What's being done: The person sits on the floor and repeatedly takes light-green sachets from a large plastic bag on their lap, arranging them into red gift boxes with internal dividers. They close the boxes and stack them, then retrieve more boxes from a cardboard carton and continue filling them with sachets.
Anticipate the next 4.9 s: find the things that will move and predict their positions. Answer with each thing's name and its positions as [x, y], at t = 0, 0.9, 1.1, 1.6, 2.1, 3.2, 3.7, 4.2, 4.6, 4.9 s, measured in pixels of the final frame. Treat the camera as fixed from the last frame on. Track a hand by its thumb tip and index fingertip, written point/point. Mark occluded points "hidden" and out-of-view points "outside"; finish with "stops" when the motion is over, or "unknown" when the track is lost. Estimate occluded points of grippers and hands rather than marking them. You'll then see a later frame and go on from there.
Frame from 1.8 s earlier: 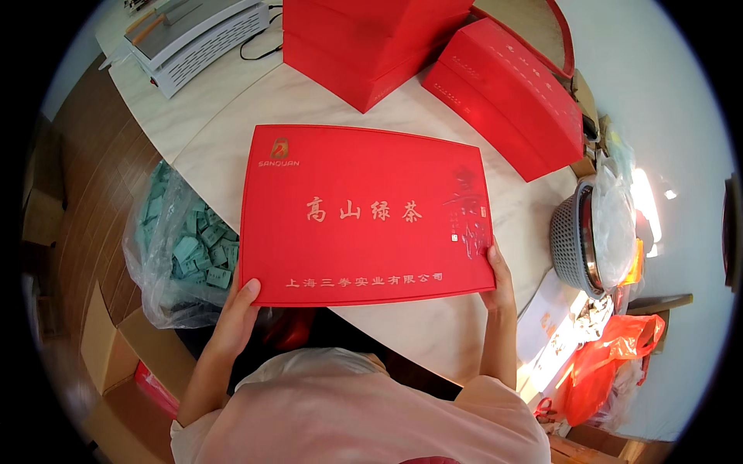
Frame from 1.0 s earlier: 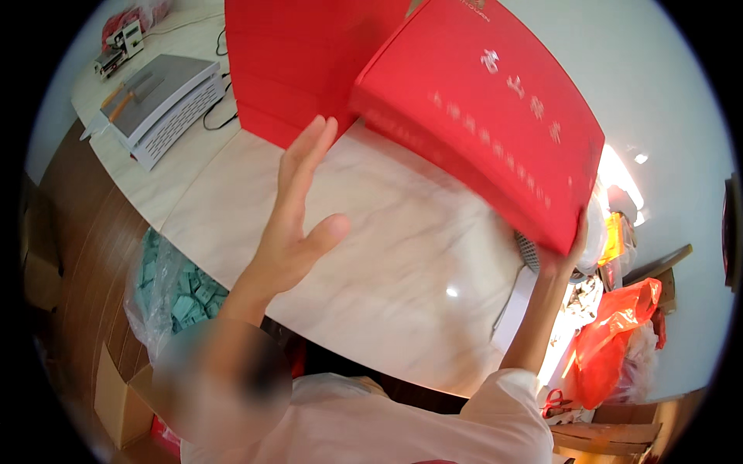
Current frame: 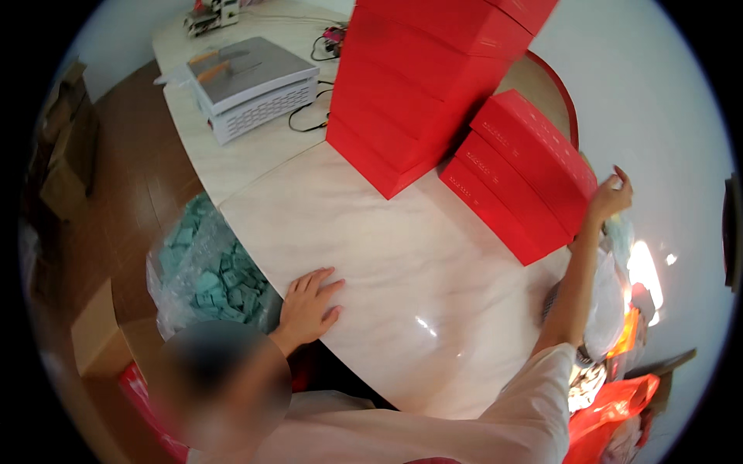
red tea gift box: hidden [209, 460] [209, 460] [197, 455] [195, 454] [106, 322] [416, 263] [439, 229] [463, 186] [463, 186]
clear plastic wrapper: hidden hidden hidden [186, 447] [186, 447] [66, 376] [414, 390] [546, 230] hidden [596, 380]
left hand: [339, 310]/[344, 284] [199, 458]/[192, 462] [205, 453]/[197, 457] [196, 442]/[176, 449] [199, 457]/[173, 451] [140, 420]/[55, 361] [327, 286]/[286, 151] [377, 191]/[367, 47] [529, 209]/[570, 88] [549, 340]/[588, 281]
right hand: [614, 176]/[615, 170] [279, 210]/[278, 187] [290, 217]/[292, 188] [301, 219]/[303, 186] [293, 223]/[293, 194] [212, 186]/[209, 157] [630, 203]/[600, 193] [596, 125]/[565, 133] unknown

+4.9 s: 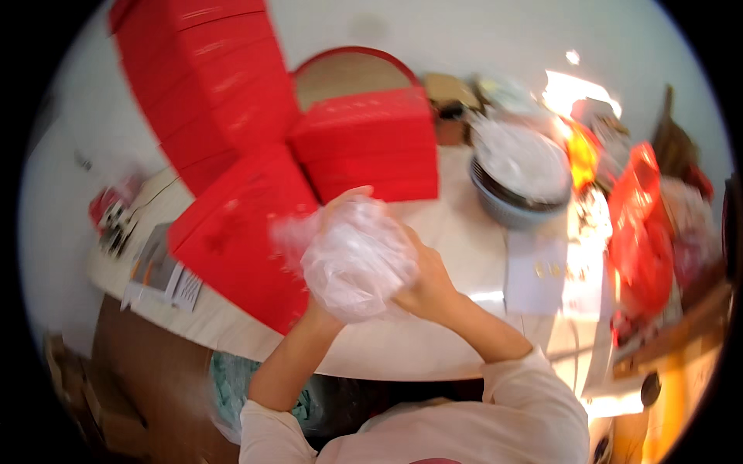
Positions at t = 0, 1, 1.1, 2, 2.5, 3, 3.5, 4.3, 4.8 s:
red tea gift box: [244, 232] [244, 232] [244, 232] [288, 308] [354, 313] [352, 312] [341, 299] [316, 262] [316, 262]
clear plastic wrapper: [355, 258] [511, 155] [513, 158] [513, 158] [513, 158] [513, 158] [513, 158] [513, 158] hidden
left hand: [376, 253]/[357, 196] [315, 351]/[315, 344] [276, 345]/[264, 338] [234, 295]/[233, 265] [324, 243]/[329, 243] [306, 396]/[306, 383] [297, 372]/[276, 335] [250, 292]/[244, 278] outside
right hand: [374, 277]/[374, 233] [497, 156]/[495, 149] [497, 156]/[493, 148] [422, 250]/[398, 216] [460, 279]/[450, 282] [444, 268]/[448, 270] [465, 217]/[449, 226] [354, 315]/[348, 284] [327, 332]/[323, 321]

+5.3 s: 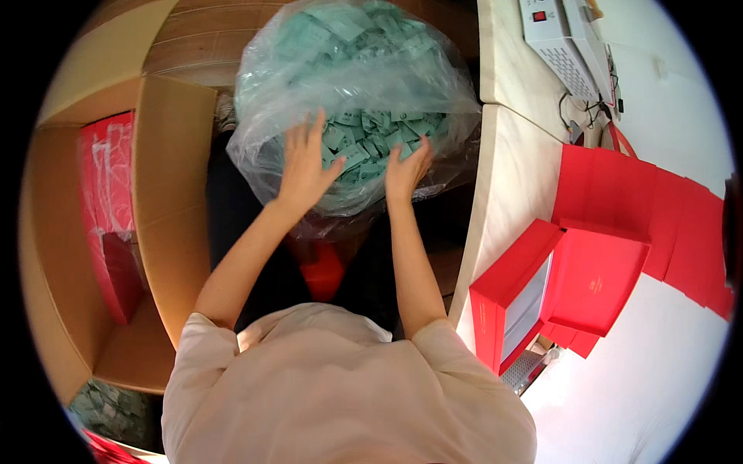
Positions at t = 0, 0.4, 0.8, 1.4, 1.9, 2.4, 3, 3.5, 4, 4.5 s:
large plastic bag of sachets: [354, 110] [340, 102] [324, 105] [334, 131] [347, 84] hidden hidden hidden hidden hidden
light-green sachet: hidden hidden hidden [382, 116] [382, 116] [382, 116] [382, 132] [370, 115] [380, 124] [393, 110]
left hand: [338, 154]/[325, 110] [287, 75]/[266, 31] [187, 114]/[178, 107] [167, 145]/[162, 138] [257, 131]/[251, 111] unknown
right hand: [398, 146]/[425, 136] [453, 128]/[458, 139] [366, 177]/[356, 179] [315, 180]/[317, 176] [270, 169]/[267, 162] [416, 115]/[410, 119] [371, 130]/[387, 145] [376, 125]/[384, 130] [368, 131]/[390, 135] [381, 113]/[394, 114]

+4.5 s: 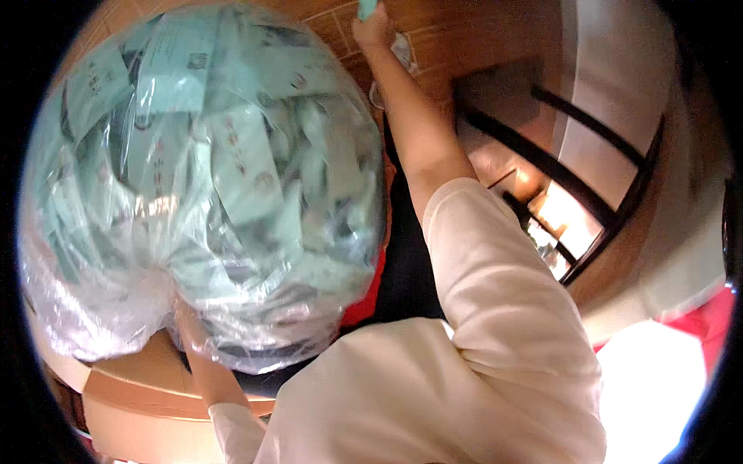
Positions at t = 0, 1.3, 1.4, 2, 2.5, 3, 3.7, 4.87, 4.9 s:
large plastic bag of sachets: hidden [270, 261] [296, 287] [291, 277] stops
light-green sachet: [368, 8] [507, 319] [514, 395] [304, 322] [242, 321] hidden hidden hidden hidden
bunch of light-green sachets: hidden hidden hidden hidden hidden [278, 350] [264, 334] [309, 403] [308, 405]
right hand: [350, 18]/[373, 8] [512, 300]/[490, 271] [532, 361]/[520, 332] [313, 305]/[304, 297] [308, 249]/[301, 243] [249, 290]/[238, 277] [286, 288]/[282, 260] [349, 396]/[347, 389] [352, 403]/[353, 403]

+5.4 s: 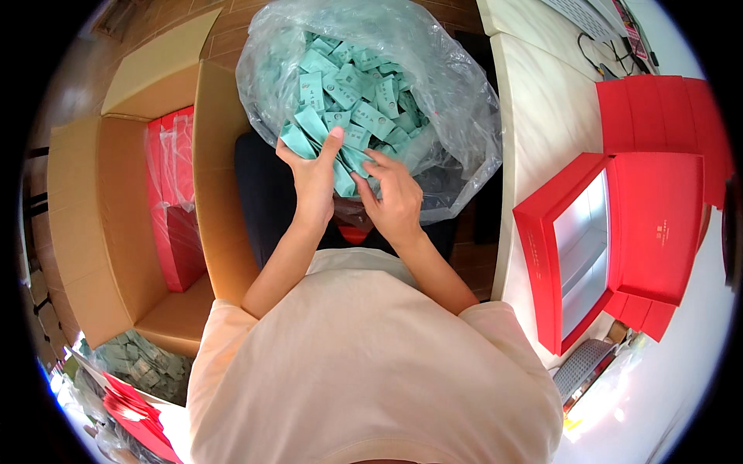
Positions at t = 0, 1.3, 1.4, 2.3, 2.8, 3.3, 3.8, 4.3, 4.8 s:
bunch of light-green sachets: [325, 145] [341, 159] [359, 162] [588, 212] stops
bunch of light-green sachets: hidden hidden hidden hidden hidden [335, 146] [320, 151] [332, 159] [320, 153]
left hand: [338, 129]/[293, 129] [353, 159]/[316, 106] [374, 178]/[348, 105] [371, 173]/[376, 162] [325, 159]/[331, 155] [324, 144]/[326, 153] [313, 137]/[319, 139] [317, 140]/[334, 139] [321, 135]/[324, 137]
right hand: [357, 177]/[371, 168] [378, 162]/[375, 146] [373, 170]/[363, 160] [579, 222]/[617, 210] [347, 123]/[358, 112] [343, 160]/[350, 143] [374, 162]/[385, 148] [337, 153]/[346, 161] [334, 165]/[340, 156]

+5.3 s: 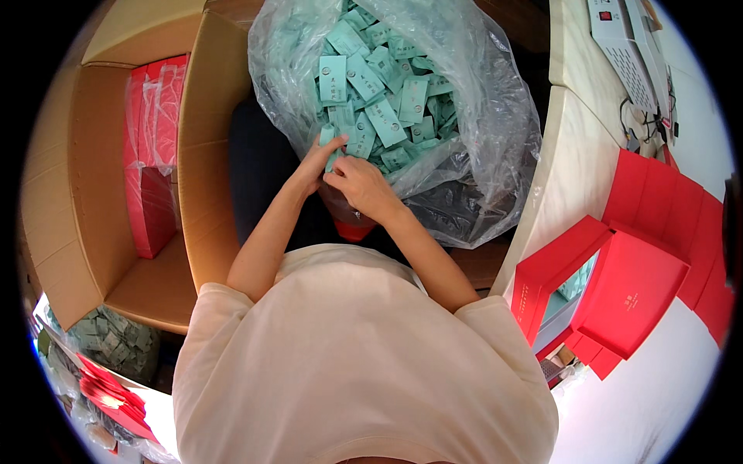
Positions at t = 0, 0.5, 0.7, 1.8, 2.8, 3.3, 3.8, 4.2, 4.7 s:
bunch of light-green sachets: [332, 147] [315, 141] [305, 140] [330, 146] [316, 136] [342, 147] [362, 181] [372, 201] [479, 279]
left hand: [346, 136]/[341, 136] [331, 132]/[296, 114] [327, 135]/[286, 118] [325, 136]/[338, 122] [326, 124]/[317, 117] [350, 138]/[329, 119] [374, 198]/[353, 132] [383, 217]/[367, 148] [465, 324]/[504, 216]
right hand: [339, 182]/[333, 178] [339, 171]/[349, 180] [337, 162]/[343, 173] [396, 128]/[414, 120] [344, 102]/[358, 81] [371, 135]/[365, 141] [393, 173]/[393, 163] [406, 186]/[409, 176] [481, 305]/[479, 267]

